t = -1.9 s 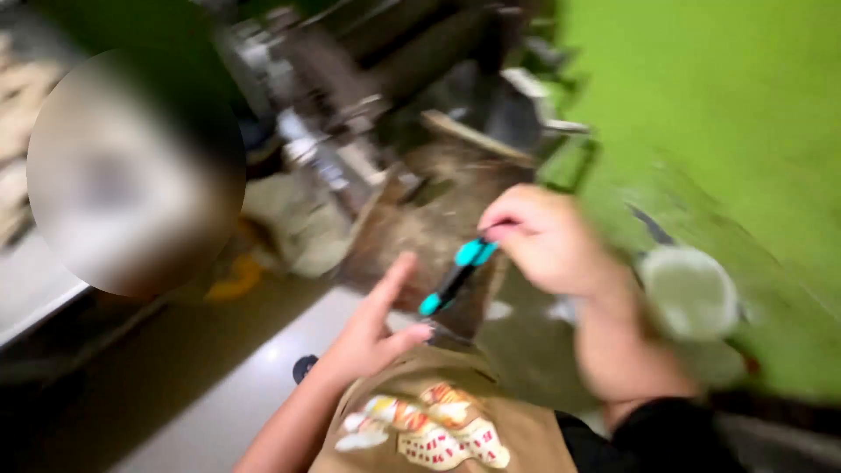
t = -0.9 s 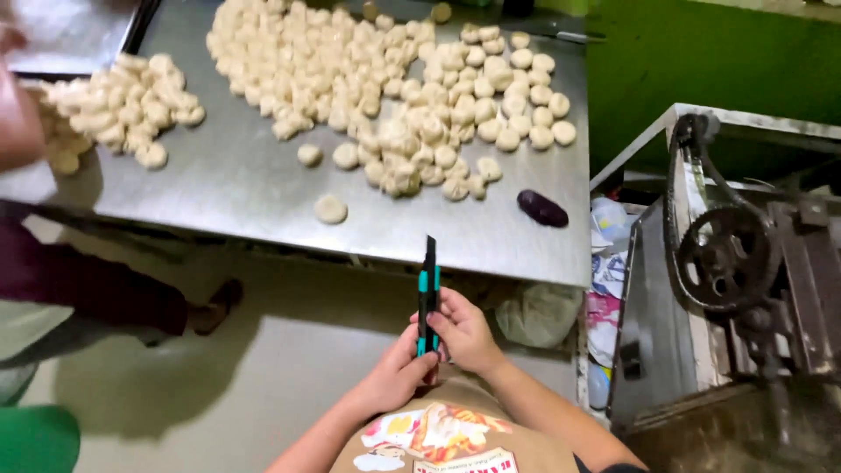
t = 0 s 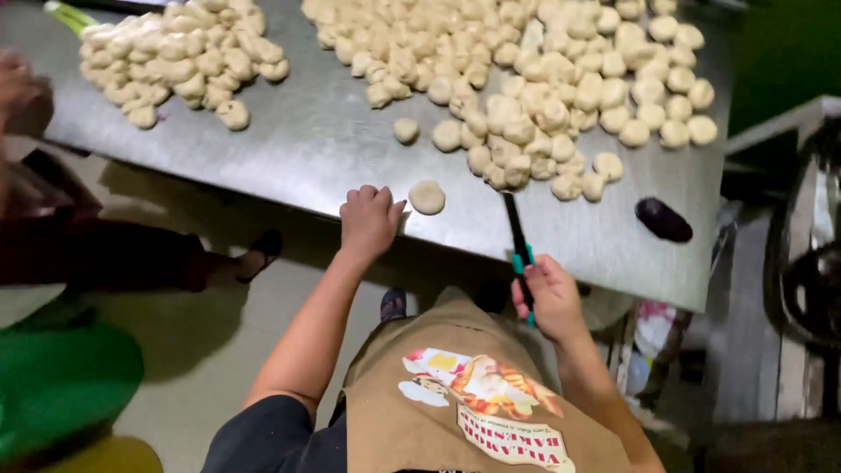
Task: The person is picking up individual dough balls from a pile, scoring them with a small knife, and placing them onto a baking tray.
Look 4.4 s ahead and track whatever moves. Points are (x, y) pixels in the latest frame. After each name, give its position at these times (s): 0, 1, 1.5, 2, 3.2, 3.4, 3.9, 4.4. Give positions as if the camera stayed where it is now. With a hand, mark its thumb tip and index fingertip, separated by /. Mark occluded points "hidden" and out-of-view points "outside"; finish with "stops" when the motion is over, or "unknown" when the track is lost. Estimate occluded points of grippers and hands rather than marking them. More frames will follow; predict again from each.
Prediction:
teal and black utility knife: (522, 259) (598, 316) (661, 380) (632, 366) (647, 365) (686, 396) outside outside
pale dough ball: (426, 197) (495, 229) (555, 219) (555, 219) (614, 285) (660, 338) (699, 396) (729, 419)
left hand: (401, 203)/(389, 199) (500, 244)/(504, 234) (566, 249)/(556, 215) (642, 302)/(636, 302) (620, 282)/(617, 274) (666, 337)/(663, 327) (703, 402)/(699, 371) (730, 419)/(722, 400)
right hand: (531, 264)/(519, 269) (601, 323)/(601, 309) (661, 391)/(664, 368) (631, 381)/(639, 348) (642, 376)/(653, 355) (691, 411)/(690, 385) outside outside

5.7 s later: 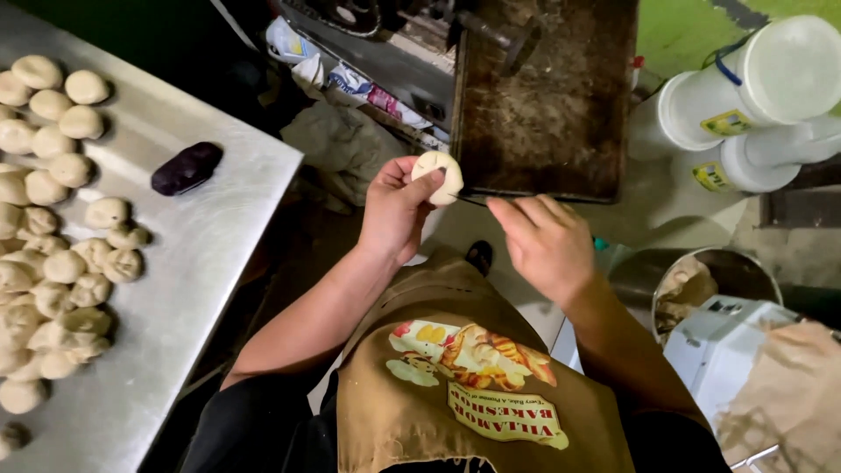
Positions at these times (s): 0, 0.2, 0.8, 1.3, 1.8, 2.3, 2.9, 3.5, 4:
teal and black utility knife: (519, 215) (589, 210) (603, 194) (483, 206) (232, 331) (164, 266) (190, 119) (230, 211) (269, 241)
pale dough ball: (436, 179) (480, 164) (479, 157) (465, 155) stops
pale dough ball: hidden hidden hidden hidden hidden hidden hidden (50, 348) (156, 301)
left hand: (441, 172)/(430, 164) (485, 154)/(466, 154) (483, 159)/(471, 139) (412, 268)/(402, 249) (238, 373)/(239, 357) (150, 316)/(156, 301) (263, 447)/(212, 456) (76, 335)/(56, 345) (175, 298)/(144, 283)
right hand: (511, 214)/(491, 202) (563, 199)/(552, 181) (611, 211)/(603, 190) (465, 223)/(460, 204) (238, 358)/(234, 339) (163, 303)/(177, 282) (181, 140)/(174, 140) (186, 208)/(183, 205) (234, 235)/(231, 227)

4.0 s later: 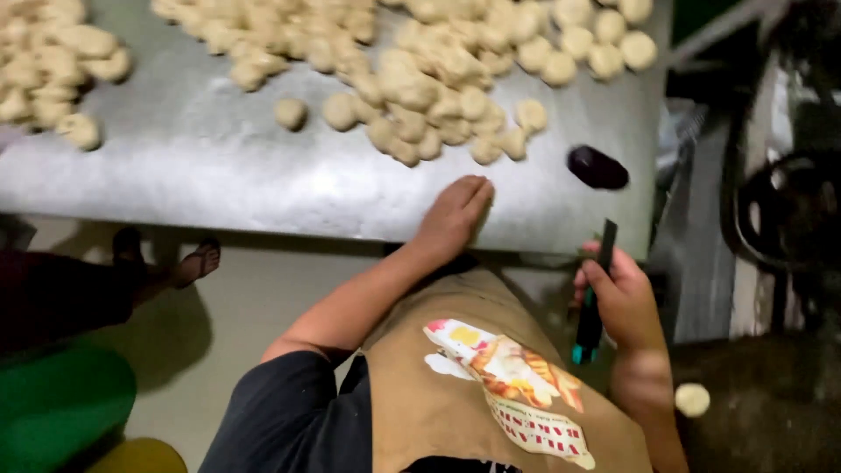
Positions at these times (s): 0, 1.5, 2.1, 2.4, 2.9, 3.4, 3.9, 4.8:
teal and black utility knife: (594, 297) (587, 294) (617, 322) (658, 373) (783, 448) (710, 417) (706, 448) outside
pale dough ball: (470, 197) (522, 238) (582, 259) (612, 297) (647, 372) (678, 337) (716, 384) (697, 430)
left hand: (477, 210)/(489, 185) (524, 233)/(534, 203) (591, 266)/(585, 243) (626, 305)/(614, 285) (667, 383)/(662, 362) (693, 347)/(693, 325) (728, 393)/(725, 372) (694, 382)/(713, 366)
right hand: (586, 263)/(582, 249) (576, 282)/(564, 267) (621, 340)/(618, 321) (656, 387)/(656, 367) (755, 429)/(727, 408) (707, 427)/(709, 407) (709, 465)/(718, 451) outside

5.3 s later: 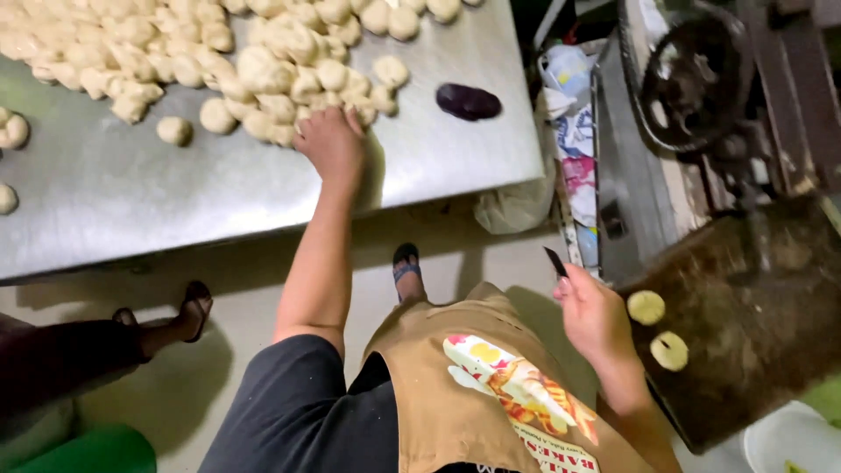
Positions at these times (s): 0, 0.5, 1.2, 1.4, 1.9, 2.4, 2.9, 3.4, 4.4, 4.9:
teal and black utility knife: (560, 268) (496, 188) (526, 214) (534, 212) (515, 224) (537, 268) (582, 306) (672, 386) (682, 363) (685, 365)
pale dough ball: (352, 118) (389, 172) (399, 182) (397, 169) (414, 171) (460, 218) (545, 243) (614, 306) (646, 252) (705, 306)
left hand: (355, 115)/(342, 120) (389, 166)/(374, 150) (405, 177)/(387, 169) (410, 177)/(401, 157) (420, 179)/(406, 152) (465, 216)/(478, 195) (543, 246)/(535, 230) (614, 306)/(605, 284) (652, 251)/(645, 239) (710, 305)/(688, 288)
right hand: (568, 283)/(558, 269) (501, 204)/(490, 194) (536, 218)/(526, 210) (542, 220)/(530, 214) (525, 237)/(514, 222) (513, 252)/(500, 236) (586, 325)/(585, 304) (651, 369)/(644, 349) (674, 333)/(672, 306) (680, 381)/(696, 365)

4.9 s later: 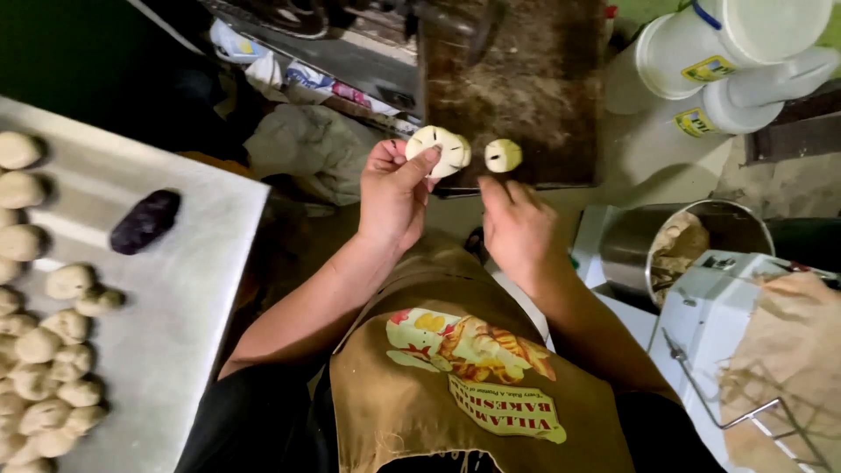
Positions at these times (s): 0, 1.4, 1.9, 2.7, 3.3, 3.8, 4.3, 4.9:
teal and black utility knife: (484, 193) (331, 227) (293, 237) (314, 259) (291, 250) (342, 234) (404, 215) (526, 189)
pale dough ball: (434, 151) (552, 160) stops
pale dough ball: (100, 301) (99, 309) (188, 344) (244, 295) (206, 278) (206, 262) (316, 263) (466, 180)
left hand: (435, 147)/(414, 150) (119, 288)/(68, 303) (230, 309)/(166, 298) (236, 293)/(198, 282) (207, 277)/(178, 257) (206, 257)/(197, 250) (321, 254)/(310, 234) (463, 175)/(451, 162)
right hand: (495, 207)/(488, 185) (347, 233)/(333, 228) (307, 243)/(295, 236) (326, 253)/(312, 256) (307, 255)/(286, 250) (303, 271)/(282, 259) (374, 228)/(359, 227) (535, 194)/(517, 186)

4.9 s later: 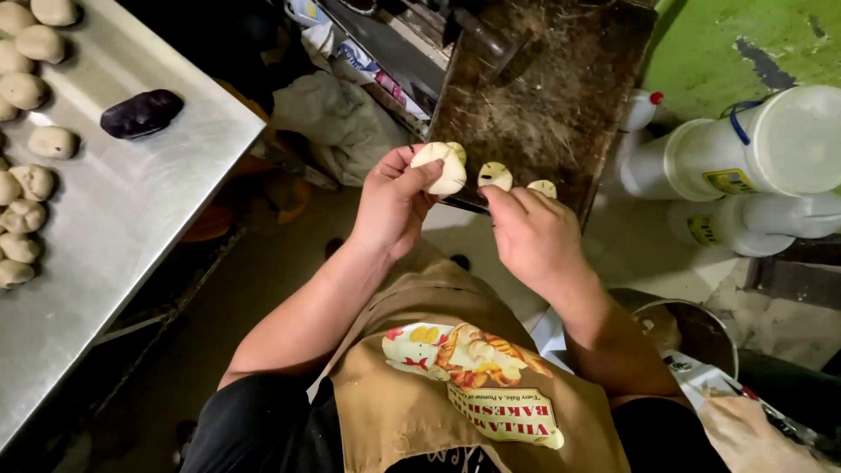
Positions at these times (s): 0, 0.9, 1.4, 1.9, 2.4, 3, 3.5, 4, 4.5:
teal and black utility knife: (493, 198) (535, 193) (522, 195) (350, 194) (309, 208) (288, 201) (186, 196) (205, 196) (146, 217)
pale dough ball: (439, 168) (476, 118) (469, 121) stops
pale dough ball: (51, 142) (51, 142) (51, 142) (51, 142) (52, 147) (98, 197) (116, 217) (38, 217) (98, 186)
left hand: (438, 163)/(434, 150) (472, 126)/(480, 116) (352, 107)/(339, 109) (182, 212)/(164, 215) (56, 145)/(50, 145) (115, 201)/(103, 190) (94, 216)/(95, 204) (25, 225)/outside (81, 184)/(95, 178)
right hand: (499, 206)/(485, 192) (528, 209)/(534, 201) (515, 182)/(508, 177) (354, 199)/(336, 195) (301, 208)/(300, 211) (277, 199)/(273, 190) (201, 198)/(175, 199) (183, 194)/(159, 187) (159, 227)/(146, 211)

